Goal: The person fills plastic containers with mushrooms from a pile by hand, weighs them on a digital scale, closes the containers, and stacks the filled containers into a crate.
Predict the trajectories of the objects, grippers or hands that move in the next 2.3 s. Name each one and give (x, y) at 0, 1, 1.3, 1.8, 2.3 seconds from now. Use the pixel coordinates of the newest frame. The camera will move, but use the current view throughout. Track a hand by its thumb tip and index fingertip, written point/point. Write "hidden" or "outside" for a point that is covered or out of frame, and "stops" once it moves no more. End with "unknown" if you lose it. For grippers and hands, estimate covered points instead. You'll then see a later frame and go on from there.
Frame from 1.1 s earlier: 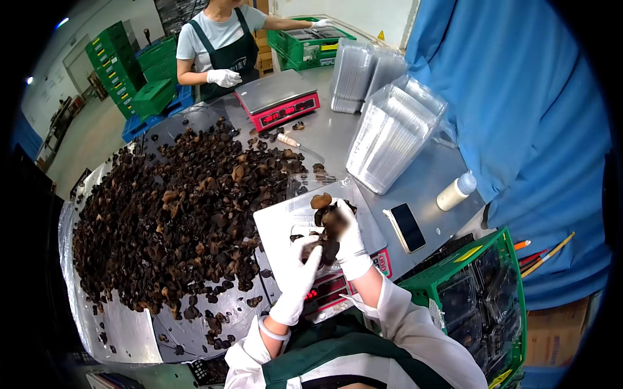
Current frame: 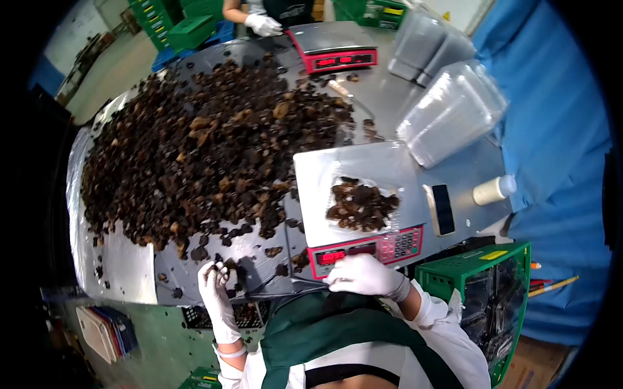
small dark mushroom pieces: (223, 268) (218, 294) (202, 290) hidden hidden
small brown mushroom pieces: (274, 252) (216, 276) (217, 276) (190, 256) (179, 238)
left hand: (211, 270)/(210, 264) (220, 299)/(215, 293) (202, 294)/(196, 287) (193, 277)/(189, 270) (191, 249)/(180, 238)
right hand: (341, 286)/(339, 279) (225, 270)/(219, 264) (222, 279)/(222, 269) (200, 260)/(195, 253) (187, 242)/(177, 235)

